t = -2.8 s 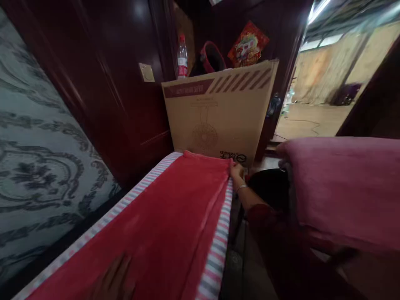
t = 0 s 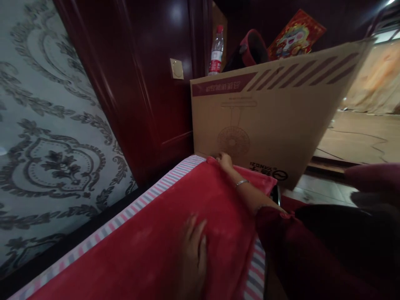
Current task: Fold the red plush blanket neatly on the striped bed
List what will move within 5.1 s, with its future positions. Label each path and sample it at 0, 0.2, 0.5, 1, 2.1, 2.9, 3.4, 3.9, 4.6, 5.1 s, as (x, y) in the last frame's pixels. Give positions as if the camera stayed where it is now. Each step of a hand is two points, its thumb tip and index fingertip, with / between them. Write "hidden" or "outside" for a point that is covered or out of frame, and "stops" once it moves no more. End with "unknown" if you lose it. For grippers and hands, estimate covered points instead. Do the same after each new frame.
red plush blanket: (166, 250) (165, 253) (165, 258) (162, 257) (120, 296) outside outside outside outside outside
left hand: (199, 240)/(204, 223) (187, 238)/(187, 216) (190, 242)/(190, 219) (190, 242)/(189, 220) (207, 250)/(206, 227) outside outside outside unknown

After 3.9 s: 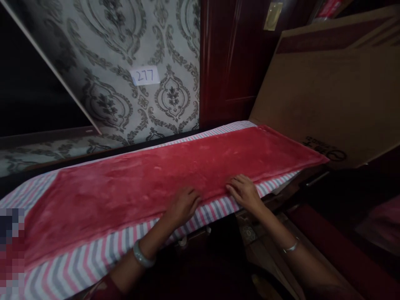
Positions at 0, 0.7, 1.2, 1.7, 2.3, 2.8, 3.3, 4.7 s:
red plush blanket: (178, 171) (199, 173) (190, 176) (198, 174) (193, 176) (192, 174) (188, 178) (199, 173)
left hand: (198, 196)/(200, 196) (163, 202)/(158, 186) (105, 222)/(99, 214) (11, 266)/outside (4, 272)/outside outside (3, 259)/outside (89, 171)/(85, 168)
right hand: (225, 184)/(220, 180) (213, 191)/(210, 179) unknown

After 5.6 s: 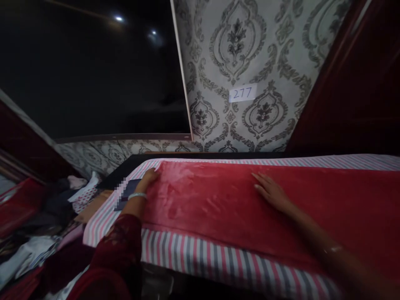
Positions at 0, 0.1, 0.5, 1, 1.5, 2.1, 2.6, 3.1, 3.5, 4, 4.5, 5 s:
red plush blanket: (281, 208) (289, 211) (308, 214) (359, 223) (358, 218) (350, 213) (343, 218) (333, 215) (340, 216) (357, 227) (340, 220) (315, 205)
right hand: (255, 185)/(252, 175) (256, 198)/(250, 186) (253, 206)/(247, 195) (290, 188)/(274, 182) (279, 207)/(280, 185) (283, 195)/(286, 178) (272, 171)/(277, 159) (273, 174)/(277, 164) (285, 208)/(290, 186) (279, 173)/(275, 154) (285, 198)/(278, 184) (217, 160)/(218, 162)

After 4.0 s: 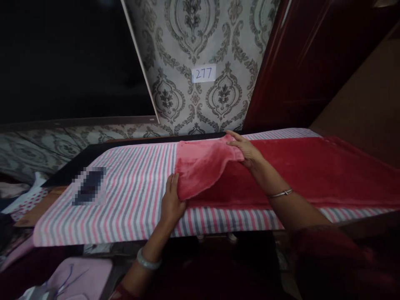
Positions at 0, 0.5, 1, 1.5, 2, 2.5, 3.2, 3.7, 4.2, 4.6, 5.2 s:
red plush blanket: (269, 173) (263, 173) (251, 167) (244, 166) (244, 169) (252, 170) (253, 173) (249, 174) (256, 173) (253, 170) (224, 163)
left hand: (182, 197)/(176, 175) (173, 202)/(173, 181) (173, 209)/(174, 187) (169, 207)/(169, 189) (168, 205)/(170, 190) (167, 200)/(167, 185) (191, 180)/(192, 165) (198, 153)/(193, 145) unknown
right hand: (227, 145)/(226, 131) (235, 166)/(231, 157) (183, 143)/(184, 145) (176, 142)/(180, 145) (182, 144)/(180, 139) (219, 138)/(220, 138) (219, 142)/(221, 136) (204, 166)/(210, 153) (209, 158)/(211, 149) (209, 148)/(208, 142) unknown

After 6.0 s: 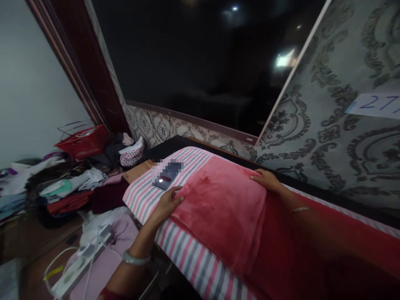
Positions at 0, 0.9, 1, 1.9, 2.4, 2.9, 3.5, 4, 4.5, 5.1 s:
red plush blanket: (288, 246) (377, 289) (385, 298) (354, 283) (323, 265) (326, 254) (330, 243) (335, 244) (335, 248) (360, 263)
left hand: (185, 196)/(183, 189) (242, 225)/(244, 228) (244, 222)/(245, 226) (255, 173)/(260, 170) (261, 168)/(259, 169) unknown
right hand: (249, 176)/(251, 175) (267, 216)/(267, 213) (265, 223)/(264, 210) (251, 246)/(254, 216) (252, 252)/(239, 237) (286, 263)/(273, 238) unknown

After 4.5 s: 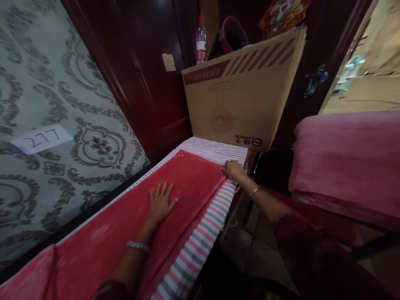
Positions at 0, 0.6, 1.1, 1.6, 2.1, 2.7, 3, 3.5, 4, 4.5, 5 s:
red plush blanket: (138, 233) (142, 228) (144, 228) (150, 229) (150, 230) (148, 229) (148, 227) (145, 228) stops
left hand: (176, 198)/(172, 185) (154, 197)/(148, 189) (154, 198)/(148, 191) (134, 201)/(129, 195) (134, 201)/(127, 196) (134, 201)/(128, 196) (133, 201)/(127, 196) (134, 198)/(127, 194) stops
right hand: (221, 167)/(225, 165) (200, 167)/(199, 159) (189, 170)/(189, 163) (176, 162)/(174, 158) (177, 160)/(177, 157) (180, 159)/(179, 155) (184, 156)/(183, 152) (187, 155)/(184, 153) (194, 172)/(194, 171) (210, 153)/(207, 158) (196, 170)/(195, 172)

